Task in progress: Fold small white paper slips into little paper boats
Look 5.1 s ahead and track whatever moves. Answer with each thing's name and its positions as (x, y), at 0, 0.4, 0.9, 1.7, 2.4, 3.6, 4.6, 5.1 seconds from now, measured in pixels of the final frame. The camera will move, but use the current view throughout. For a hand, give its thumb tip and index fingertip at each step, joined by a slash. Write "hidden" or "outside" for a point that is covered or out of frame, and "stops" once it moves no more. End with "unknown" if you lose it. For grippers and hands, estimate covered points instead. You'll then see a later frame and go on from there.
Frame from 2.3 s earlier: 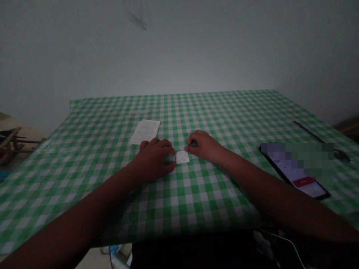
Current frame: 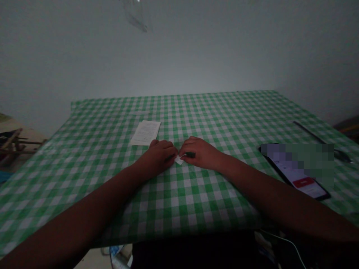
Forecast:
left hand: (174, 158)/(176, 159) (176, 154)/(176, 155) (178, 153)/(178, 155) (178, 153)/(179, 154) (178, 154)/(176, 156) (178, 153)/(177, 151) (169, 160)/(175, 159) (175, 162)/(174, 163)
right hand: (182, 158)/(180, 159) (180, 155)/(182, 155) (179, 153)/(181, 156) (182, 151)/(182, 155) (181, 154)/(181, 156) (182, 151)/(181, 154) (189, 157)/(179, 157) (182, 159)/(182, 159)

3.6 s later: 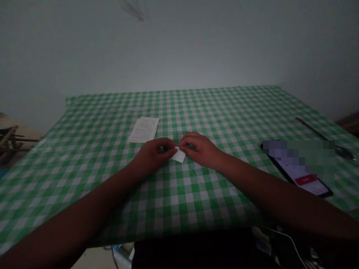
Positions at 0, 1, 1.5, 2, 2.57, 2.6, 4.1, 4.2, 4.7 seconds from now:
small folded white paper slip: (178, 155) (176, 154) (176, 153) (175, 152) (175, 150) (176, 149) (176, 151) (176, 149) (176, 146)
left hand: (177, 150)/(177, 149) (168, 157)/(175, 156) (174, 160)/(173, 161) (173, 154)/(170, 157) (172, 152)/(175, 145) (172, 152)/(175, 145) (176, 152)/(173, 150) (176, 151)/(174, 150) (175, 148)/(173, 145)
right hand: (181, 148)/(181, 152) (188, 154)/(179, 155) (181, 157)/(181, 156) (180, 151)/(184, 153) (179, 149)/(183, 150) (179, 149)/(183, 150) (176, 151)/(178, 148) (176, 150)/(177, 149) (178, 145)/(181, 151)

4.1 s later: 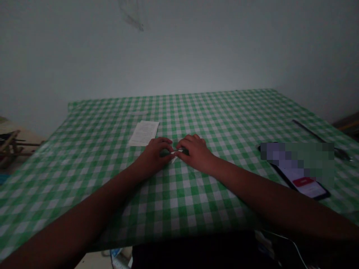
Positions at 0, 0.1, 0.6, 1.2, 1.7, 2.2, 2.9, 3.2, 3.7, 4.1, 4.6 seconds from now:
small folded white paper slip: (176, 154) (175, 152) (175, 149) (175, 153) (176, 150) (176, 150) (176, 149) (176, 149) (180, 146) (179, 149) (178, 151)
left hand: (175, 155)/(173, 153) (176, 153)/(174, 153) (175, 151)/(173, 148) (174, 153)/(175, 151) (176, 152)/(176, 149) (176, 152)/(176, 148) (176, 153)/(176, 145) (176, 152)/(178, 144) (168, 152)/(172, 140) (174, 156)/(176, 155) (172, 155)/(173, 155)
right hand: (176, 154)/(178, 150) (176, 153)/(177, 152) (177, 148)/(181, 154) (177, 150)/(180, 158) (178, 149)/(180, 156) (178, 147)/(181, 155) (178, 149)/(179, 153) (177, 148)/(180, 153) (181, 145)/(185, 140) (179, 148)/(186, 146) (181, 154)/(179, 153)

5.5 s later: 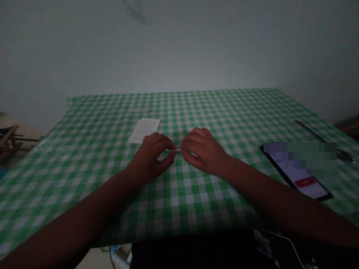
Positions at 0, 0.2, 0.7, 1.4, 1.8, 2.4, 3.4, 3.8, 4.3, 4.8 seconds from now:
small folded white paper slip: (177, 150) (178, 151) (177, 152) (173, 147) (178, 149) (177, 149) (178, 145) (178, 152) (179, 146) (176, 141)
left hand: (174, 153)/(174, 152) (174, 154)/(175, 154) (174, 155)/(174, 153) (170, 149)/(170, 149) (174, 153)/(175, 153) (173, 152)/(172, 151) (169, 148)/(167, 150) (178, 155)/(177, 151) (173, 149)/(173, 150) (170, 147)/(172, 145)
right hand: (182, 153)/(181, 152) (182, 154)/(180, 153) (182, 154)/(181, 155) (191, 141)/(189, 139) (183, 152)/(183, 150) (187, 149)/(184, 151) (187, 145)/(188, 148) (183, 152)/(183, 154) (187, 144)/(185, 145) (181, 148)/(177, 142)

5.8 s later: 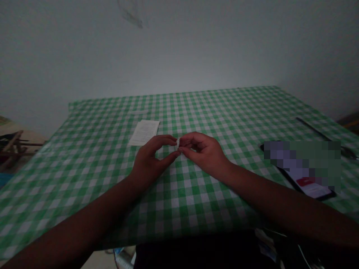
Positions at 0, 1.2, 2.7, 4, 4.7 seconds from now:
left hand: (179, 154)/(176, 146) (177, 152)/(176, 142) (173, 149)/(171, 144) (176, 152)/(174, 150) (177, 153)/(176, 154)
right hand: (180, 150)/(180, 143) (185, 148)/(178, 143) (180, 154)/(176, 144) (180, 149)/(180, 151) (180, 150)/(182, 154)

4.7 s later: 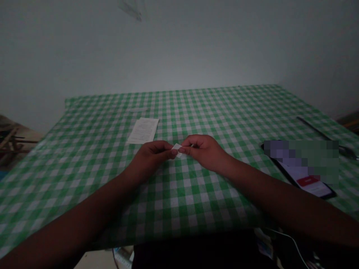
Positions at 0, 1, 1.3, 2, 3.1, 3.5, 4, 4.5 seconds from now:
left hand: (177, 151)/(175, 153) (176, 152)/(172, 157) (177, 157)/(171, 163) (174, 150)/(169, 159) (177, 154)/(176, 159) (178, 155)/(176, 160) (176, 151)/(173, 157) (173, 148)/(172, 155)
right hand: (179, 149)/(181, 153) (181, 148)/(183, 153) (180, 158)/(182, 160) (178, 157)/(180, 159) (179, 155)/(183, 159) (179, 154)/(181, 158) (178, 150)/(181, 154) (178, 148)/(180, 151)

